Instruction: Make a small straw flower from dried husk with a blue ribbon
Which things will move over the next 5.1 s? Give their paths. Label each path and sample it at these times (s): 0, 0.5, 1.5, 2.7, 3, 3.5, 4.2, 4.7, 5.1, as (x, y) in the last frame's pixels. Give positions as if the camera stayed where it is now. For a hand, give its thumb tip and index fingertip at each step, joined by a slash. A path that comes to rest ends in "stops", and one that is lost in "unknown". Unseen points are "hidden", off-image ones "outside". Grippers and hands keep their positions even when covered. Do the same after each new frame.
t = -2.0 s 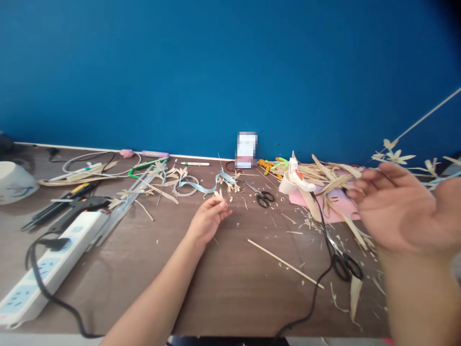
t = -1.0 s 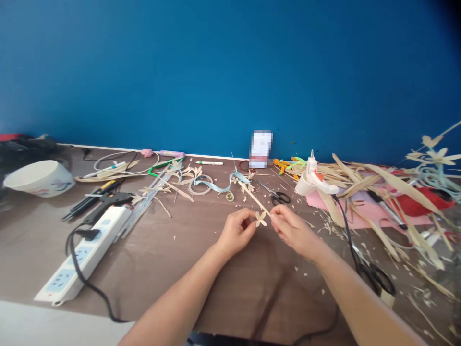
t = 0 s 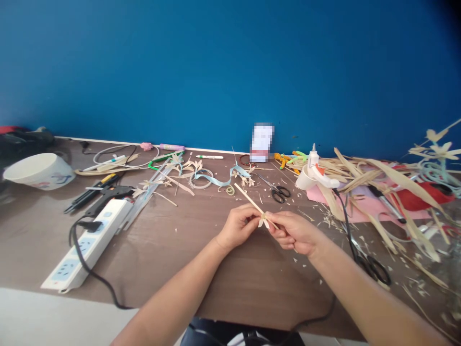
thin wooden stick: (261, 211) (281, 188) (260, 218) (270, 193) (267, 193) (267, 193) (281, 207) (274, 219) (268, 231)
small husk petal piece: (264, 220) (264, 212) (269, 223) (266, 219) (268, 220) (265, 220) (257, 199) (259, 207) (261, 221)
left hand: (263, 218)/(265, 222) (263, 216)/(263, 219) (268, 223)/(269, 225) (264, 220)/(265, 221) (265, 220)/(266, 221) (265, 220)/(265, 220) (254, 207)/(253, 204) (258, 212)/(258, 213) (261, 221)/(262, 223)
right hand: (265, 213)/(272, 229) (292, 195)/(292, 212) (268, 215)/(281, 232) (268, 212)/(268, 212) (265, 211)/(267, 216) (264, 211)/(265, 215) (271, 215)/(268, 210) (277, 225)/(269, 215) (264, 225)/(256, 217)

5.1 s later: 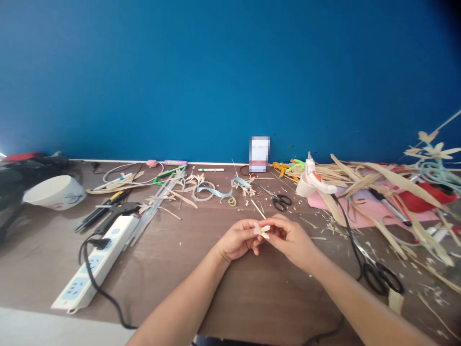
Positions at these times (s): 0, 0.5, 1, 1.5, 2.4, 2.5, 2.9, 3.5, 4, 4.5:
small husk petal piece: (262, 231) (261, 223) (261, 217) (261, 225) (290, 244) (286, 251) (278, 259) (282, 245) (271, 209) (264, 206)
husk flower on a stem: (197, 181) (197, 181) (197, 181) (197, 181) (197, 181) (197, 181) (199, 180) (219, 163) (247, 195) (248, 197)
light blue ribbon: (220, 194) (220, 194) (220, 194) (220, 194) (220, 194) (220, 194) (220, 194) (231, 186) (256, 196) (241, 189)
left hand: (261, 230)/(263, 233) (263, 226)/(262, 224) (263, 226)/(261, 225) (263, 229)/(262, 226) (194, 191)/(198, 193) (189, 186)/(191, 190) (200, 186)/(194, 185) (221, 174)/(219, 180) (259, 206)/(257, 211) (258, 210)/(257, 213)
right hand: (265, 234)/(256, 227) (264, 228)/(264, 230) (264, 227)/(265, 229) (265, 230)/(265, 231) (285, 263)/(287, 258) (282, 270)/(283, 268) (273, 277)/(275, 280) (277, 260)/(277, 264) (266, 221)/(268, 224) (259, 216)/(260, 219)

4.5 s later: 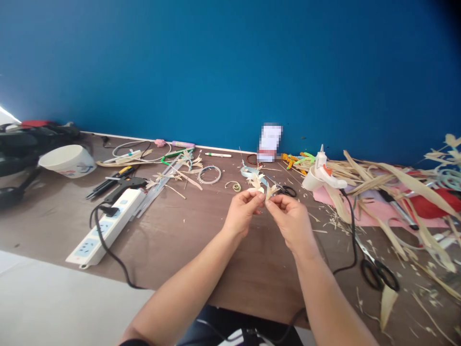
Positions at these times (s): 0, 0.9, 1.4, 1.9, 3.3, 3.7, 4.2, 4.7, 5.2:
small husk petal piece: (271, 192) (269, 194) (268, 192) (266, 192) (260, 191) (252, 182) (270, 197) (276, 196) (277, 196)
husk flower on a stem: (256, 182) (259, 185) (262, 186) (262, 186) (256, 183) (247, 176) (270, 190) (274, 189) (275, 188)
light blue ribbon: (249, 174) (251, 173) (252, 172) (252, 173) (245, 182) (271, 221) (280, 218) (347, 291) (345, 287)
left hand: (265, 195)/(263, 199) (265, 204)/(267, 203) (266, 205)/(268, 206) (266, 202)/(266, 204) (262, 198)/(262, 204) (253, 192)/(251, 198) (269, 203)/(268, 208) (272, 208)/(272, 205) (271, 208)/(271, 209)
right hand: (265, 201)/(266, 204) (265, 202)/(271, 191) (266, 203)/(271, 199) (267, 203)/(272, 203) (263, 207)/(264, 207) (275, 230)/(277, 242) (272, 215)/(271, 205) (269, 205)/(271, 209) (270, 204)/(273, 209)

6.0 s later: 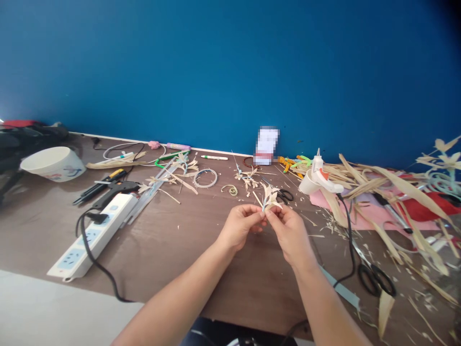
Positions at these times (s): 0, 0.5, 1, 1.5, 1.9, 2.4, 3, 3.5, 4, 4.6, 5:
small husk petal piece: (272, 201) (269, 201) (267, 201) (269, 202) (279, 205) (273, 204) (282, 202) (273, 204) (272, 201) (268, 200) (273, 202)
husk flower on a stem: (270, 194) (268, 194) (267, 194) (270, 195) (278, 197) (273, 196) (280, 194) (271, 197) (269, 195) (266, 194) (271, 195)
light blue ribbon: (339, 287) (334, 283) (326, 276) (328, 278) (330, 279) (326, 277) (334, 281) (340, 286) (333, 275) (323, 268) (324, 270)

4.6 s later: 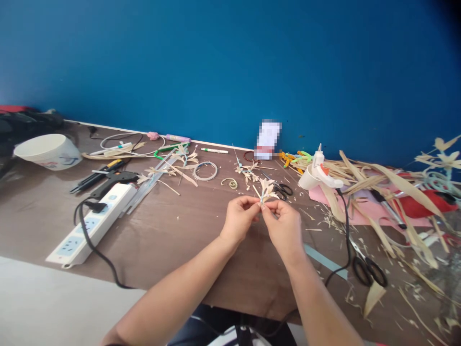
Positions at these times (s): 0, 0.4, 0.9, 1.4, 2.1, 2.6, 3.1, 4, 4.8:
light blue ribbon: (321, 259) (322, 260) (321, 258) (327, 260) (341, 268) (340, 267) (336, 261) (327, 257) (338, 259)
left hand: (263, 204)/(262, 203) (262, 207)/(267, 205) (265, 210)/(272, 201) (268, 207)/(269, 206) (268, 212)/(268, 212) (269, 211)/(267, 211) (271, 208)/(269, 211) (269, 213)/(266, 213) (266, 204)/(259, 208)
right hand: (263, 206)/(262, 208) (265, 207)/(263, 207) (269, 206)/(268, 206) (270, 209)/(269, 212) (269, 212)/(272, 214) (270, 211)/(274, 209) (273, 211)/(271, 213) (273, 212)/(270, 218) (278, 212)/(277, 205)

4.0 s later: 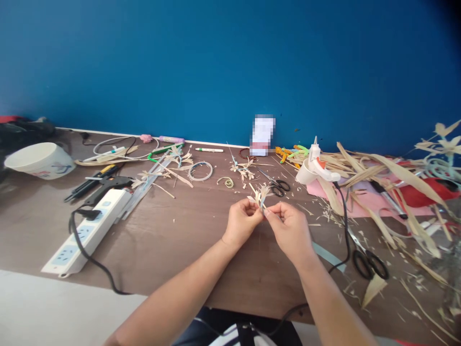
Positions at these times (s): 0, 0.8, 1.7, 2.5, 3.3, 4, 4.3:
light blue ribbon: (324, 254) (336, 254) (302, 210) (305, 210) stops
left hand: (264, 211)/(262, 211) (261, 202)/(255, 206) (262, 204)/(256, 210) (266, 209)/(265, 211) (264, 207)/(262, 209) stops
right hand: (268, 210)/(265, 216) (273, 210)/(273, 202) (259, 209)/(257, 215) (265, 209)/(269, 219) (268, 207)/(268, 210) (263, 211)/(261, 212) (262, 213)/(262, 215)

